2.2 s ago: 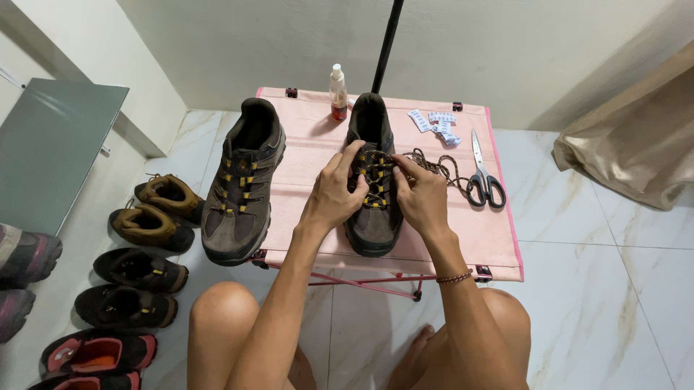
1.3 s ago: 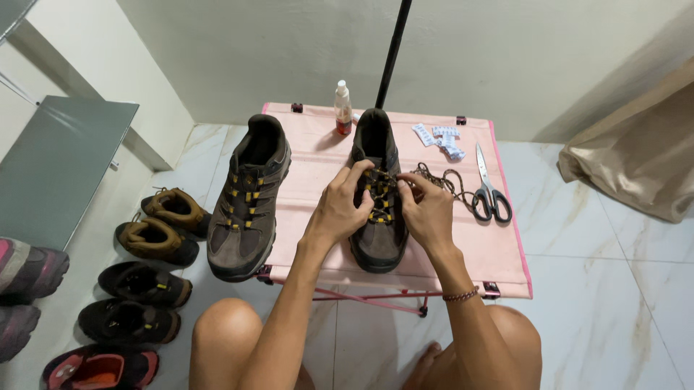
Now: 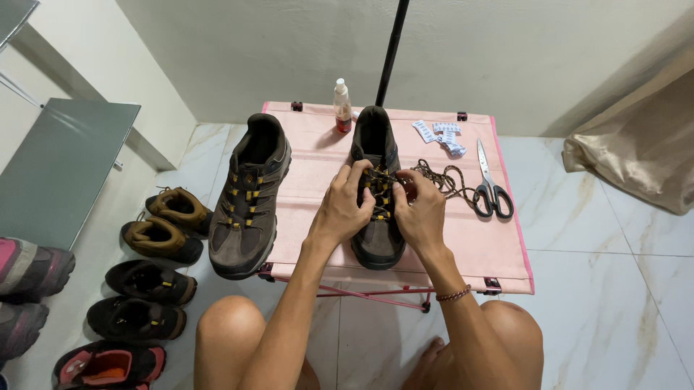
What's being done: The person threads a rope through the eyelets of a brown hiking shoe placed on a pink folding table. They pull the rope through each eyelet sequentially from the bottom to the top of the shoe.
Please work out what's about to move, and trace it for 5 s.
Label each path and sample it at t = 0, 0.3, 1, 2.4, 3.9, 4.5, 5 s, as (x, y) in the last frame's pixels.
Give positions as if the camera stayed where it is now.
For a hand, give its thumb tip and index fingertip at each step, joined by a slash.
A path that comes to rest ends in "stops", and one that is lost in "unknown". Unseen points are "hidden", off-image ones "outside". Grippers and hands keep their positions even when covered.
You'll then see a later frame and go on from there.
brown speckled shoelace: (391, 180) (381, 182) (388, 176) (384, 171) (371, 165) (325, 171) (352, 187)
left hand: (367, 191)/(373, 164) (366, 191)/(374, 160) (365, 194)/(373, 166) (365, 190)/(365, 169) (346, 160)/(353, 166) (238, 153)/(260, 154) (314, 177)/(309, 144)
right hand: (394, 185)/(395, 174) (377, 189)/(384, 156) (395, 168)/(392, 164) (379, 151)/(379, 142) (398, 189)/(396, 194) (383, 188)/(385, 180) (383, 187)/(385, 184)

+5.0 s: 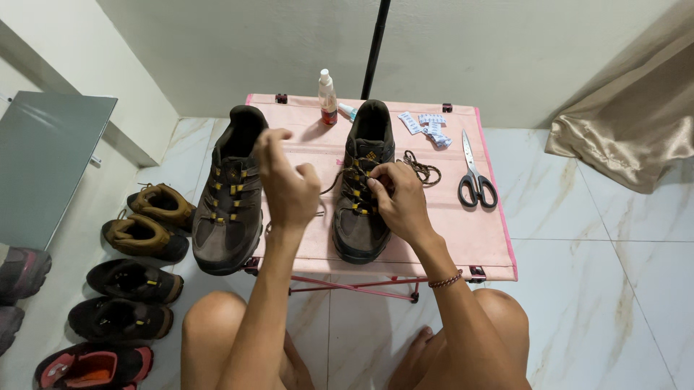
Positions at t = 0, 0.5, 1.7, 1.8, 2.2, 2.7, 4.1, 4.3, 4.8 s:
brown speckled shoelace: (338, 181) (352, 187) (360, 180) (360, 181) (373, 180) (393, 180) (417, 213) (413, 204) (403, 202)
left hand: (299, 171)/(293, 138) (355, 185)/(356, 159) (355, 177)/(353, 165) (356, 177)/(353, 167) (357, 176)/(353, 170) (356, 177)/(352, 173) (357, 176)/(352, 175) (356, 178)/(353, 169) (364, 184)/(363, 180)
right hand: (370, 180)/(372, 178) (358, 185)/(361, 183) (369, 184)/(367, 189) (367, 180)/(363, 183) (385, 173)/(381, 182) (417, 176)/(416, 195) (481, 208)/(481, 213) (448, 196)/(448, 189) (422, 239)/(406, 226)

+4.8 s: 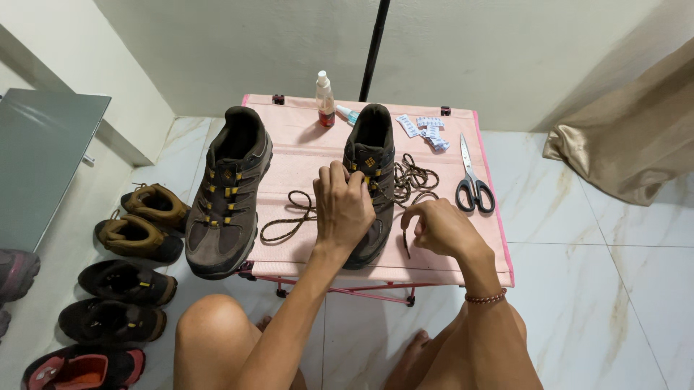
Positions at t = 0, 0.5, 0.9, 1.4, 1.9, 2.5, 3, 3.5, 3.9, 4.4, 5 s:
brown speckled shoelace: (401, 206) (403, 210) (393, 202) (390, 200) (382, 187) (373, 186) (369, 188) (366, 189) (367, 187) (350, 173) (360, 184)
left hand: (362, 187)/(361, 183) (363, 186)/(361, 188) (360, 189)/(361, 188) (364, 190)/(364, 188) (362, 173)/(358, 183) (362, 173)/(359, 182) (363, 175)/(360, 180) (357, 180)/(362, 183) (360, 180)/(361, 184) (319, 157)/(320, 157) (364, 187)/(359, 170)
right hand: (420, 243)/(404, 230) (401, 247)/(400, 242) (403, 209)/(405, 205) (398, 202)/(400, 198) (391, 182)/(389, 172) (381, 188)/(380, 186) (376, 183)/(373, 182) (373, 182)/(371, 180) (374, 183)/(371, 180) (377, 186)/(375, 178) (386, 176)/(387, 160)

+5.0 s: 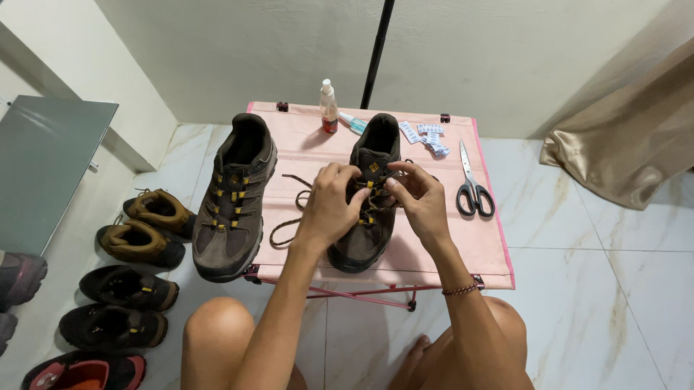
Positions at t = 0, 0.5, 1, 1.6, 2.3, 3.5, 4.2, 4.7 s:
brown speckled shoelace: (362, 188) (339, 171) (364, 193) (356, 183) (344, 170) (361, 197) (336, 165) (331, 209)
left hand: (366, 191)/(361, 175) (291, 143)/(293, 147) (360, 188)/(361, 180) (345, 171)/(348, 173) (317, 150)/(308, 139) (360, 197)/(350, 210) (303, 146)/(311, 138) (304, 196)/(312, 198)
right hand: (387, 181)/(388, 165) (386, 184)/(384, 174) (370, 195)/(379, 188) (373, 188)/(377, 188) (370, 192)/(368, 171) (373, 207)/(392, 164) (363, 198)/(367, 160) (367, 209)/(357, 205)

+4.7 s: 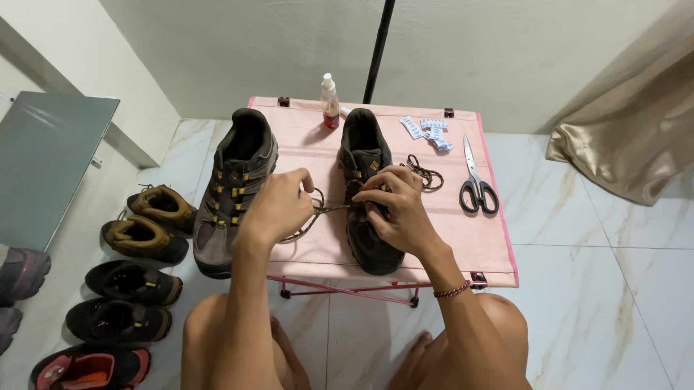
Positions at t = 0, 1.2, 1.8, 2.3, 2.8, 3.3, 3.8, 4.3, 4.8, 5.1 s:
brown speckled shoelace: (331, 207) (317, 168) (339, 190) (366, 182) (366, 190) (374, 199) (385, 193) stops
left hand: (303, 194)/(312, 196) (244, 130)/(256, 146) (314, 158)/(315, 170) (330, 182)/(337, 184) (300, 159)/(308, 160) (384, 185)/(376, 188) (379, 177)/(378, 176) stops
right hand: (367, 206)/(356, 202) (386, 180)/(381, 168) (383, 196)/(377, 178) (404, 178)/(399, 199) (433, 205)/(433, 204) (375, 198)/(374, 182) (394, 192)/(393, 187) (386, 189)/(388, 186) stops

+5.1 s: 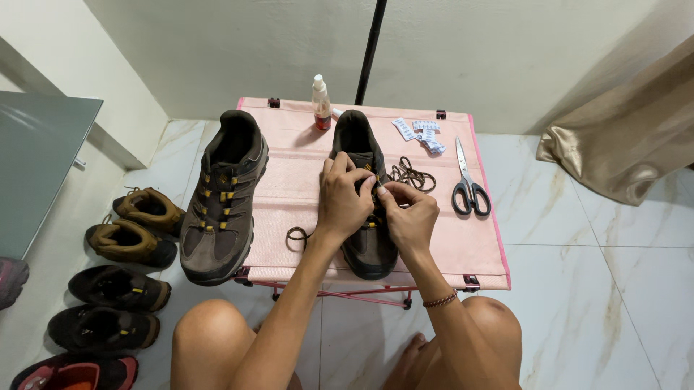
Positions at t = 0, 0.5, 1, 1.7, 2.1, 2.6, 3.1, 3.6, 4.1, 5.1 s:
brown speckled shoelace: (375, 196) (371, 194) (351, 169) (374, 189) (360, 178) (364, 191) (363, 186) (374, 195) stops
left hand: (373, 178)/(373, 179) (373, 169)/(371, 173) (299, 134)/(302, 139) (363, 176)/(364, 154) (312, 144)/(312, 148) (338, 163)/(345, 137) (339, 159)/(337, 164) (353, 178)/(352, 171) (358, 201)/(361, 189) (359, 203)/(360, 192)
right hand: (380, 190)/(381, 187) (374, 183)/(380, 177) (384, 198)/(383, 181) (395, 180)/(396, 179) (406, 171)/(411, 164) (381, 187)/(384, 193) (381, 181)/(381, 183) (405, 206)/(405, 215) (386, 190)/(383, 176) (394, 190)/(396, 189)

